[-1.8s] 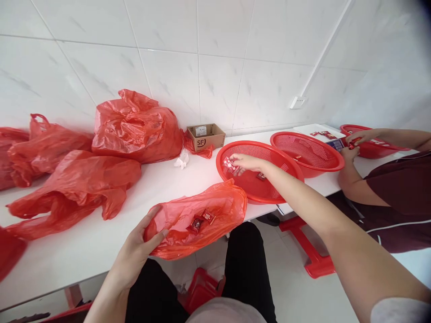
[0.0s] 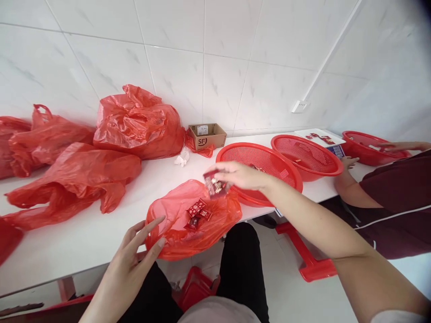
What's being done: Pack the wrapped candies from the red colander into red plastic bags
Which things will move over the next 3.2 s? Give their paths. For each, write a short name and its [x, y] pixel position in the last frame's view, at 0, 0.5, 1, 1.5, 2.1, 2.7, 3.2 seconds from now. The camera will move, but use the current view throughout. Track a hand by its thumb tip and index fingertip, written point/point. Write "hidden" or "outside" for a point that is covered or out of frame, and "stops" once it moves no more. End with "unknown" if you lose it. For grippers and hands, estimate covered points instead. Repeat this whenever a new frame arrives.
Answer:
red plastic bag: [192, 220] [192, 217] [192, 216] [193, 214] [180, 215] [154, 218] [146, 228]
red and white patterned candy packet: [195, 209] [193, 210] [194, 210] [193, 210] [182, 214] [163, 220] [147, 223]
dark red candy packet: [215, 184] [203, 208] [204, 207] [205, 207] [193, 210] [174, 212] [158, 216]
dark red candy packet: [257, 168] [257, 168] [244, 179] [227, 179] [207, 182] [181, 218] [162, 224]
small red and white candy: hidden hidden hidden hidden hidden [214, 197] [174, 223]
left hand: [160, 240]/[160, 217] [165, 235]/[161, 210] [167, 232]/[161, 208] [167, 228]/[156, 206] [150, 221]/[139, 199] [114, 227]/[97, 204] [116, 240]/[102, 211]
right hand: [215, 177]/[205, 176] [243, 161]/[236, 156] [241, 185]/[234, 182] [232, 172]/[226, 170] [211, 176]/[201, 164] [209, 174]/[195, 162] [203, 187]/[197, 180]

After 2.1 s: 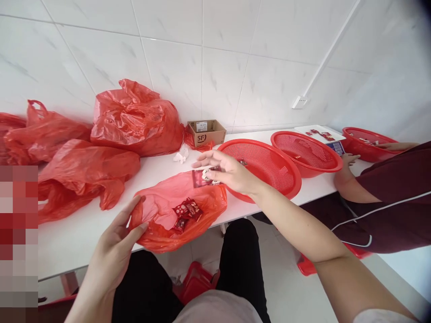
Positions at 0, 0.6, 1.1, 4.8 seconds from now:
red plastic bag: [179, 212] [153, 214] [145, 225] [171, 277]
red and white patterned candy packet: [181, 211] [162, 217] [146, 220] hidden
dark red candy packet: [192, 207] [173, 209] [157, 213] hidden
dark red candy packet: [204, 177] [180, 215] [161, 221] hidden
small red and white candy: hidden [213, 194] [173, 220] hidden
left hand: [149, 218]/[138, 196] [113, 224]/[95, 202] [115, 237]/[100, 208] unknown
right hand: [209, 173]/[200, 161] [207, 171]/[194, 159] [202, 184]/[196, 177] [234, 251]/[222, 256]

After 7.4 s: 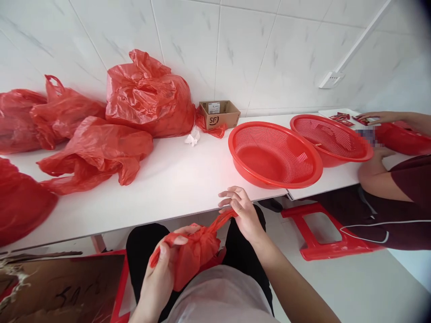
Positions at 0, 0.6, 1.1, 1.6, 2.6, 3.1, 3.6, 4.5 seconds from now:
red plastic bag: [194, 252] [193, 232] [196, 208] [200, 197] [195, 192] [197, 216] [190, 216] [201, 225]
left hand: [166, 241]/[187, 245] [169, 221]/[183, 210] [175, 196]/[181, 182] [192, 179]/[191, 168] [156, 183]/[168, 178] [198, 191]/[201, 190] [184, 185]/[190, 194] [190, 206]/[186, 202]
right hand: [230, 199]/[229, 197] [204, 201]/[196, 217] [212, 181]/[203, 190] [205, 176]/[201, 182] [210, 161]/[210, 176] [177, 179]/[169, 185] [198, 164]/[199, 164] [199, 207]/[194, 206]

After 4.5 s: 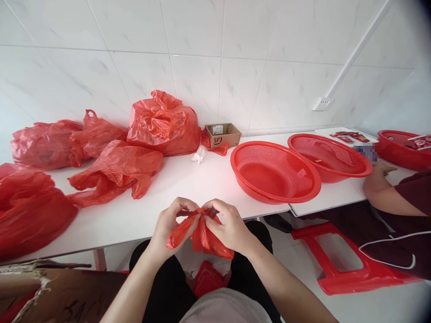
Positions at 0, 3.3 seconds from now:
red colander: [275, 172] [264, 168]
left hand: [196, 217]/[193, 213] [168, 195]/[168, 188]
right hand: [204, 218]/[200, 216] [277, 158]/[275, 155]

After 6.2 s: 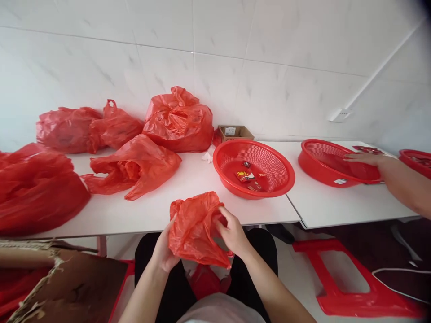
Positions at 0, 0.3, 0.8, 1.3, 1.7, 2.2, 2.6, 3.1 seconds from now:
red plastic bag: [198, 230] [213, 227] [197, 219] [215, 225] [216, 222] [210, 215] stops
bunch of yellow, red and black candies: [244, 176] [244, 176] [244, 176] [242, 173] [246, 167] [207, 198] [208, 213] [209, 216]
left hand: [179, 219]/[182, 220] [161, 218]/[153, 215] [155, 222]/[155, 227] [176, 229]/[182, 218] [184, 221]/[184, 203] [190, 218]/[183, 193] [184, 222]/[176, 195] [188, 222]/[180, 196]
right hand: [215, 221]/[208, 212] [249, 221]/[240, 203] [248, 230]/[236, 202] [246, 180]/[236, 168] [242, 167]/[238, 162] [207, 204]/[200, 201] [210, 227]/[202, 204] [249, 191]/[246, 187]

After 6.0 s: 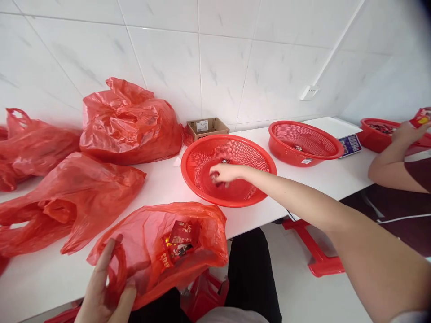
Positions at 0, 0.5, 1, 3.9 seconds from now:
red plastic bag: hidden [164, 249] [158, 253] outside
small orange-red candy: [215, 178] [194, 202] [151, 249] hidden
small dark and silver candy: [225, 161] [224, 163] [148, 245] hidden
right hand: [217, 183]/[213, 181] [224, 170]/[223, 166] [150, 259]/[160, 257] outside

